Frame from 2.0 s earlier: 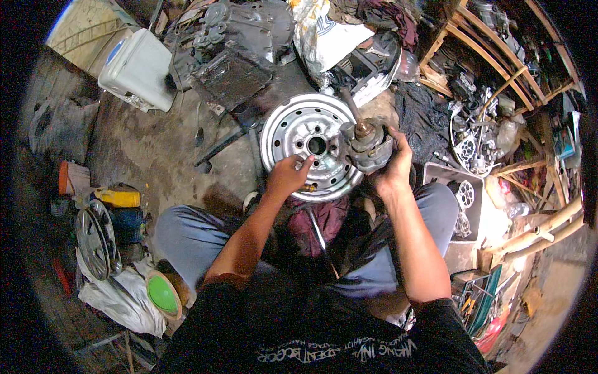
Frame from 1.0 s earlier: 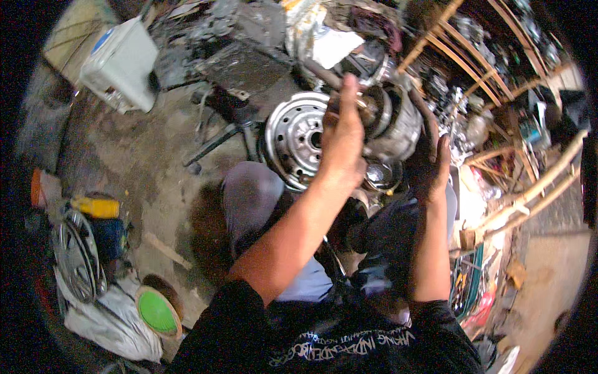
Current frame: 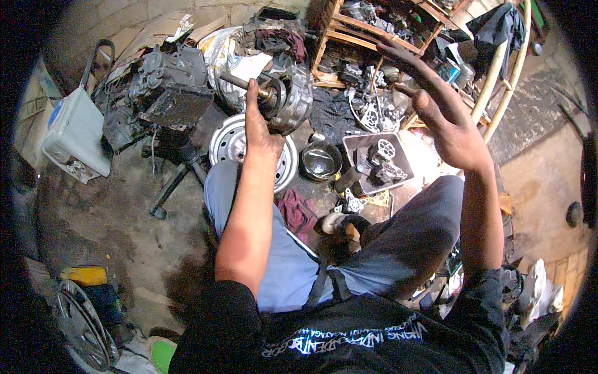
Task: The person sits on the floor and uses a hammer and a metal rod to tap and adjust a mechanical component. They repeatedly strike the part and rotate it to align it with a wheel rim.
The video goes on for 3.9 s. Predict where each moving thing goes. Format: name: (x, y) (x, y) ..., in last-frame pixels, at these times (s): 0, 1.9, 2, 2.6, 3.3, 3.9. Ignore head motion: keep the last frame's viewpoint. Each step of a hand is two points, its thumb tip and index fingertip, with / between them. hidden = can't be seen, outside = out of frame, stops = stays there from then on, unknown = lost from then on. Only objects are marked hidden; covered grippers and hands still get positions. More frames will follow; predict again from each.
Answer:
metal crankcase half with crankshaft: (283, 97) (260, 194) (254, 201) (254, 189) (265, 184) (258, 188)
long metal rod: (303, 245) (294, 228) (286, 235) (288, 235) (305, 215) (297, 187)
left hand: (249, 81)/(271, 76) (264, 185)/(257, 185) (259, 189)/(252, 190) (255, 180)/(245, 181) (268, 174)/(260, 174) (262, 178)/(253, 179)
right hand: (405, 95)/(394, 51) (287, 230)/(296, 223) (285, 244)/(291, 234) (287, 249)/(293, 235) (298, 220)/(306, 224) (292, 192)/(297, 189)

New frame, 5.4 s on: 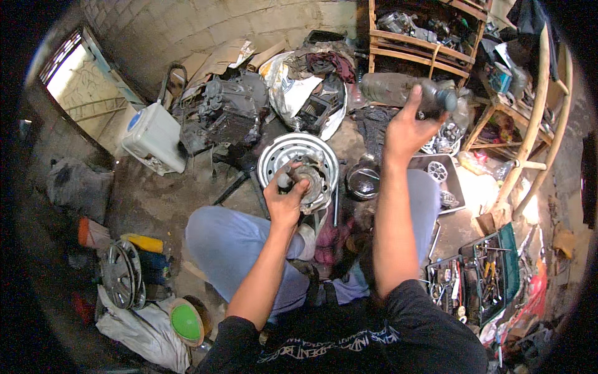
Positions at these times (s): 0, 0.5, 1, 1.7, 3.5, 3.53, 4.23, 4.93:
metal crankcase half with crankshaft: (307, 184) (316, 136) (332, 137) (361, 139) (364, 126) (363, 127) (364, 160) (364, 163)
dirty plastic bottle with blue cap: (404, 92) (408, 89) (427, 87) (440, 145) (428, 148) (427, 148) (400, 171) (400, 162)
left hand: (309, 178)/(298, 166) (303, 125)/(308, 122) (320, 119)/(325, 118) (362, 130)/(357, 125) (342, 116)/(366, 118) (341, 115)/(366, 118) (361, 147)/(361, 143) (361, 149)/(360, 140)
right hand: (416, 89)/(431, 90) (428, 56)/(452, 54) (439, 49)/(457, 39) (457, 118)/(457, 115) (420, 152)/(435, 142) (420, 153)/(435, 142) (396, 179)/(409, 170) (402, 168)/(410, 167)

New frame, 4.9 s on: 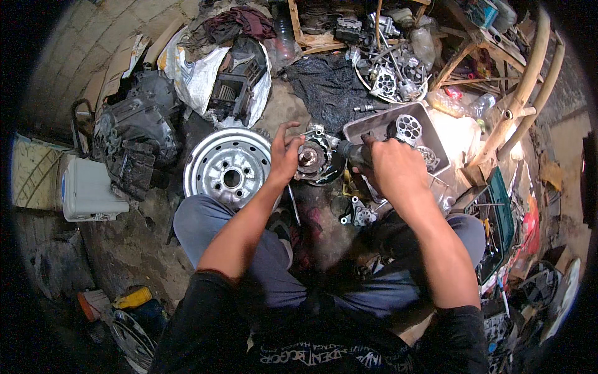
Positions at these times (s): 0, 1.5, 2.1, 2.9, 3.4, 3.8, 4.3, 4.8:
dirty plastic bottle with blue cap: (364, 156) (368, 165) (364, 174) (359, 180) (364, 170) (366, 159) stops
left hand: (301, 138)/(297, 124) (306, 139)/(295, 120) (297, 134)/(289, 122) (293, 132)/(284, 121) (294, 131)/(286, 122) (297, 134)/(290, 122) (308, 140)/(297, 122) (313, 143)/(298, 120)
right hand: (369, 166)/(380, 160) (385, 168)/(383, 163) (380, 172)/(379, 169) (360, 186)/(372, 173) (363, 180)/(379, 167) (375, 165)/(383, 158) (373, 167)/(384, 158) (387, 165)/(386, 161)

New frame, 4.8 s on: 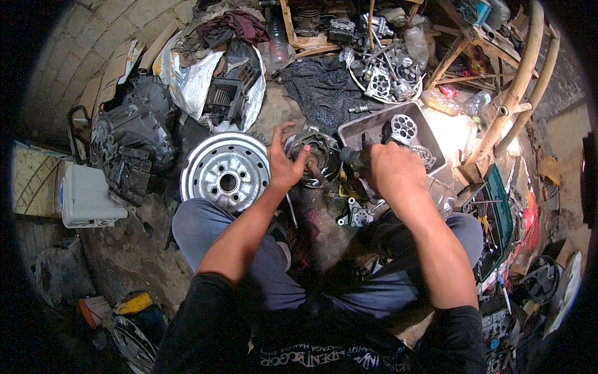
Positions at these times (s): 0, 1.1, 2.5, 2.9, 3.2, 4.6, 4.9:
metal crankcase half with crankshaft: (311, 156) (310, 156) (310, 157) (302, 156) (297, 157) stops
dirty plastic bottle with blue cap: (362, 161) (355, 161) (362, 146) (364, 161) (335, 191) (320, 206) (320, 206)
left hand: (307, 145)/(292, 123) (308, 145)/(292, 123) (303, 145)/(287, 124) (295, 141)/(278, 124) (289, 142)/(271, 126) (282, 141)/(270, 125) (290, 143)/(275, 126)
right hand: (381, 165)/(380, 161) (354, 171)/(367, 153) (353, 155)/(369, 131) (358, 150)/(376, 127) (337, 194)/(349, 169) (347, 173)/(349, 173) (330, 179)/(332, 177)

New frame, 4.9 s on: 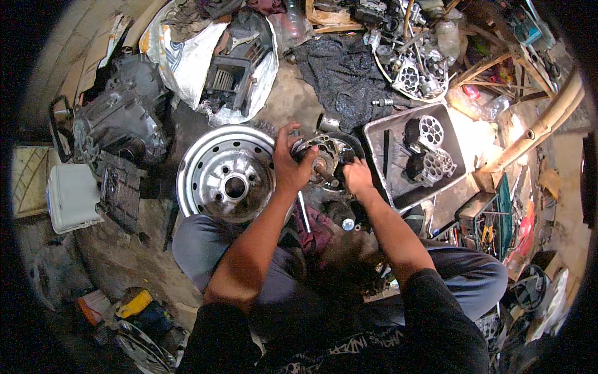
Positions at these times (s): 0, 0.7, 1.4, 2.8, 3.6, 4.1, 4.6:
metal crankcase half with crankshaft: (320, 161) (318, 154) (354, 148) (377, 207) (375, 210) (378, 207) (372, 201)
small thin scraper blade: hidden hidden hidden (416, 195) (403, 185) (402, 183) (403, 191)
left hand: (315, 147)/(297, 124) (314, 141)/(297, 119) (347, 131)/(326, 100) (373, 203)/(334, 154) (376, 204)/(346, 164) (383, 199)/(349, 158) (356, 178)/(357, 149)
right hand: (347, 177)/(348, 174) (336, 170)/(337, 170) (415, 145)/(412, 120) (422, 211)/(427, 200) (407, 207)/(410, 196) (407, 210)/(412, 198) (411, 223)/(417, 206)

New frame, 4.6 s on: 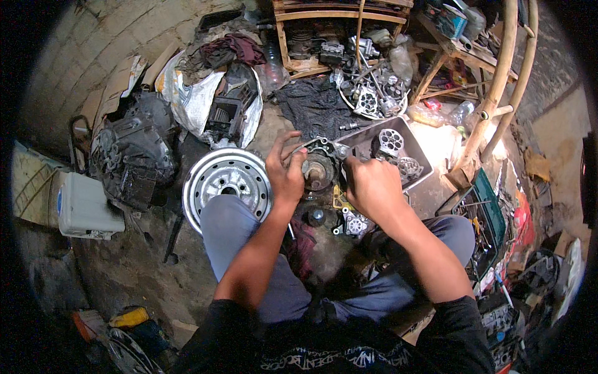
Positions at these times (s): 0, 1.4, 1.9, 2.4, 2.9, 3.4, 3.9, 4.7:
small thin scraper blade: (341, 161) (338, 184) (336, 187) (333, 187) (333, 185) stops
left hand: (300, 151)/(301, 134) (293, 143)/(305, 137) (293, 146)/(306, 140) (289, 144)/(302, 140) (289, 143)/(301, 139) (287, 142)/(299, 138) (289, 143)/(300, 137) (290, 147)/(301, 141)
right hand: (355, 185)/(356, 171) (345, 188)/(346, 183) (342, 198)/(343, 191) (340, 198)/(343, 194) (339, 196)/(340, 191) (336, 195)/(339, 191) (339, 187)/(342, 181) (339, 189)/(342, 188)

